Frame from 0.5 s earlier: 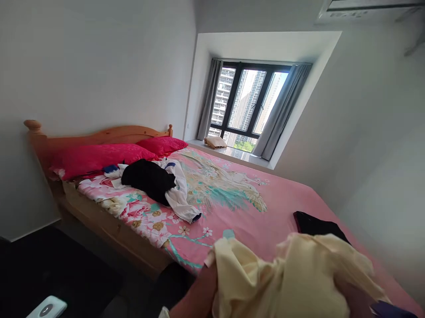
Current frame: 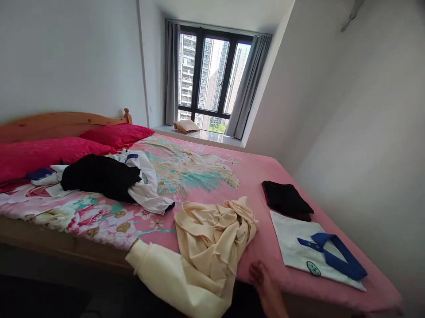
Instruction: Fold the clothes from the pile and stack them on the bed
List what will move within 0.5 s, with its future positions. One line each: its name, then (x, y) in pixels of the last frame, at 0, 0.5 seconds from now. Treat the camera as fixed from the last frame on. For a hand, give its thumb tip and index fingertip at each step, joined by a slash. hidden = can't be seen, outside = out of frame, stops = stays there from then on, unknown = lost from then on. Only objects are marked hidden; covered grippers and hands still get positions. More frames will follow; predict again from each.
left hand: (206, 291)/(207, 277) (201, 262)/(203, 258)
right hand: (261, 258)/(258, 260) (220, 266)/(225, 262)

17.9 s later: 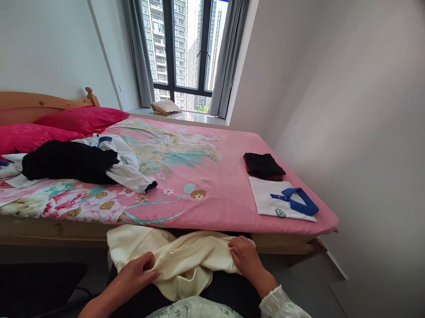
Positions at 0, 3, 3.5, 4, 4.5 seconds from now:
cream sweatshirt: (183, 256) (203, 179) (202, 190) (199, 190) (197, 200)
left hand: (154, 273)/(153, 271) (168, 147)/(168, 146) (151, 201)/(156, 201) (135, 199)/(137, 194) (143, 223)/(143, 219)
right hand: (236, 250)/(230, 248) (252, 142)/(252, 142) (233, 227)/(226, 223) (247, 222)/(250, 223) (240, 241)/(243, 231)

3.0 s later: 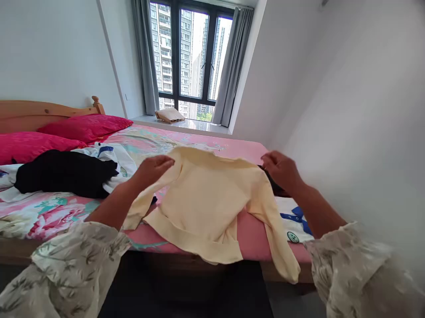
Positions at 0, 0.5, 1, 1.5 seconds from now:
cream sweatshirt: (209, 201) (206, 209) (203, 212) (201, 221)
left hand: (171, 164)/(171, 162) (150, 221)/(155, 220) (132, 222)/(134, 215) (139, 249)/(139, 242)
right hand: (264, 161)/(264, 161) (242, 257)/(234, 251) (259, 255)/(263, 255) (250, 276)/(252, 261)

